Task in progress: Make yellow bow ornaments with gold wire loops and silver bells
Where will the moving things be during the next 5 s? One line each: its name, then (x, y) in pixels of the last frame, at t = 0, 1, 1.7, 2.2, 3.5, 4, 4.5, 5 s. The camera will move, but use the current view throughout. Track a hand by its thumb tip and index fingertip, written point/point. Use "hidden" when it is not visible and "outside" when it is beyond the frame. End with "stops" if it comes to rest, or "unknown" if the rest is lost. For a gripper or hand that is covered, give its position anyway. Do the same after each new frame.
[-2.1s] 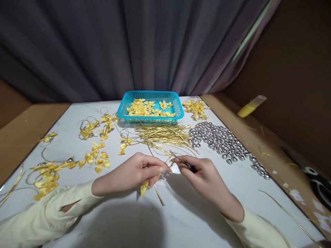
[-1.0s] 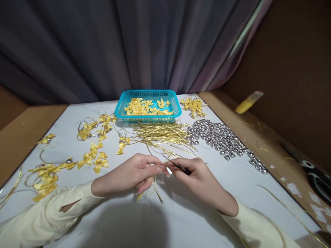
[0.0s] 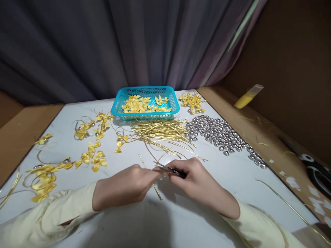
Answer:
black thread snips: (174, 172) (283, 145) (268, 153) stops
yellow ribbon bow: (139, 196) (143, 196) (141, 189) (146, 160) (149, 154) stops
gold wire strand: (156, 189) (155, 192) (165, 156) (169, 149) (168, 155) stops
left hand: (154, 181)/(158, 187) (165, 169)/(167, 176) (160, 163)/(162, 168) (154, 161)/(155, 151) (162, 161)/(162, 164) (162, 161)/(165, 164) (160, 161)/(163, 164) (159, 162)/(163, 165)
right hand: (174, 175)/(166, 182) (264, 146)/(282, 160) (165, 166)/(168, 167) (174, 161)/(168, 161) (172, 171)/(164, 163) stops

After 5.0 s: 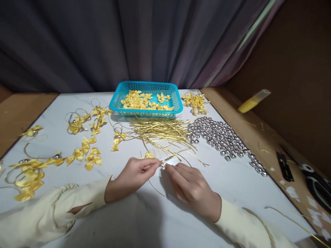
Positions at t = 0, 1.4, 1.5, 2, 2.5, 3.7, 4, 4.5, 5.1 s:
gold wire strand: (169, 158) (167, 157) (167, 157) (166, 156) (166, 157) (166, 160) (165, 159) (159, 166) (166, 165)
silver bell: (162, 165) (162, 166) (163, 166) (160, 165) (160, 167) (160, 177) (161, 170) hidden hidden
left hand: (159, 165)/(163, 168) (157, 164)/(160, 168) (157, 165)/(160, 168) (156, 163)/(159, 166) (156, 166)/(159, 171) (157, 177)/(157, 175) (154, 173)/(161, 170) (157, 168)/(159, 169) (156, 169)/(158, 177)
right hand: (174, 176)/(164, 167) (172, 172)/(163, 173) (171, 172)/(163, 173) (166, 165)/(161, 170) (164, 167)/(163, 179) (163, 169)/(163, 181) (161, 164)/(163, 175) (161, 169)/(160, 181) (167, 173)/(168, 185)

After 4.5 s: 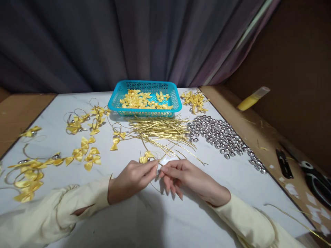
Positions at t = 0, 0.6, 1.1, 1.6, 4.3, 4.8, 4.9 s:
yellow ribbon bow: (146, 158) (146, 158) (146, 158) (146, 158) (170, 168) (174, 172) (176, 173)
gold wire strand: (158, 165) (165, 163) (162, 166) (164, 161) (197, 186) (199, 179) (200, 179)
silver bell: hidden hidden hidden hidden (181, 160) (187, 161) (188, 159)
left hand: (156, 166)/(158, 168) (155, 167)/(158, 175) (154, 170)/(159, 178) (156, 167)/(160, 172) (112, 147)/(116, 146) (183, 162)/(184, 165) (186, 167)/(186, 168)
right hand: (160, 167)/(160, 180) (166, 171)/(167, 183) (164, 171)/(167, 181) (162, 164)/(164, 181) (184, 155)/(181, 156) (190, 149)/(187, 148) (189, 146)/(188, 146)

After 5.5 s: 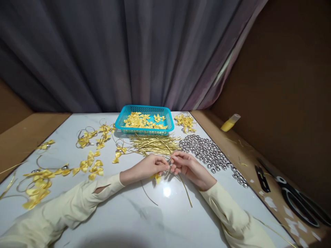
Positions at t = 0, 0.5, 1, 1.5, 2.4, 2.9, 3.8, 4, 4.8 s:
yellow ribbon bow: (158, 176) (161, 173) (164, 170) (158, 165) (161, 191) (160, 179) (157, 178) (156, 177) (153, 172)
gold wire strand: (183, 183) (183, 183) (182, 182) (180, 180) (169, 157) (177, 187) (176, 179) (176, 179) (162, 170)
left hand: (169, 167)/(168, 172) (171, 166)/(172, 165) (167, 165)/(168, 168) (158, 142)/(163, 141) (167, 159)/(173, 154) (160, 187)/(165, 170) (156, 179)/(156, 179) (155, 180)/(155, 179) (152, 173)/(152, 174)
right hand: (173, 158)/(173, 158) (173, 158)/(172, 158) (177, 155)/(176, 151) (173, 164)/(172, 155) (158, 172)/(158, 179) (162, 156)/(159, 161) (168, 154)/(166, 158) (165, 158)/(166, 160) (157, 173)/(159, 173)

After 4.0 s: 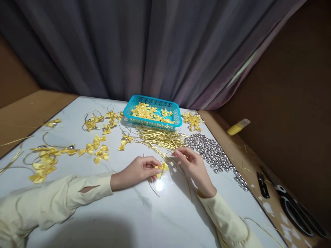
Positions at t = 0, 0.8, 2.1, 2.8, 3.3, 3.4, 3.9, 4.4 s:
yellow ribbon bow: (161, 169) (159, 163) (159, 164) (156, 158) (156, 156) (158, 159) (159, 163) (159, 167)
gold wire strand: (184, 173) (170, 162) (169, 163) (166, 162) (164, 160) (164, 159) (164, 161) (167, 165)
silver bell: hidden hidden hidden (158, 160) (158, 159) (160, 163) (161, 164) (161, 168)
left hand: (162, 171)/(161, 170) (160, 164)/(159, 165) (159, 165)/(159, 165) (156, 157)/(155, 163) (155, 157)/(155, 162) (156, 159)/(156, 163) (157, 162)/(158, 166) (158, 164)/(159, 169)
right hand: (175, 151)/(174, 153) (165, 165)/(167, 165) (165, 168)/(169, 169) (168, 170)/(173, 171) (165, 166)/(163, 166) (163, 164)/(161, 166) (165, 164)/(164, 170) (164, 166)/(168, 173)

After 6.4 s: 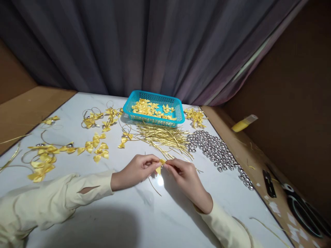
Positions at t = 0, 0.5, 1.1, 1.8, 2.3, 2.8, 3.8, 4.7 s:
yellow ribbon bow: (160, 166) (161, 168) (162, 169) (159, 182) (160, 177) (160, 175) (159, 177) (158, 178)
gold wire strand: (167, 158) (167, 159) (168, 161) (167, 174) (167, 184) (166, 183) (165, 182) (164, 180)
silver bell: (162, 167) (162, 172) (162, 174) (161, 184) (162, 181) stops
left hand: (162, 164)/(162, 168) (163, 167)/(161, 171) (163, 170)/(161, 171) (163, 179)/(161, 181) (164, 176)/(161, 179) (163, 174)/(158, 178) stops
right hand: (167, 164)/(164, 169) (169, 169)/(172, 178) (172, 179)/(174, 182) (161, 169)/(165, 177) (162, 166)/(164, 172) (163, 165)/(166, 172) (163, 165)/(167, 176) (161, 169)/(165, 173)

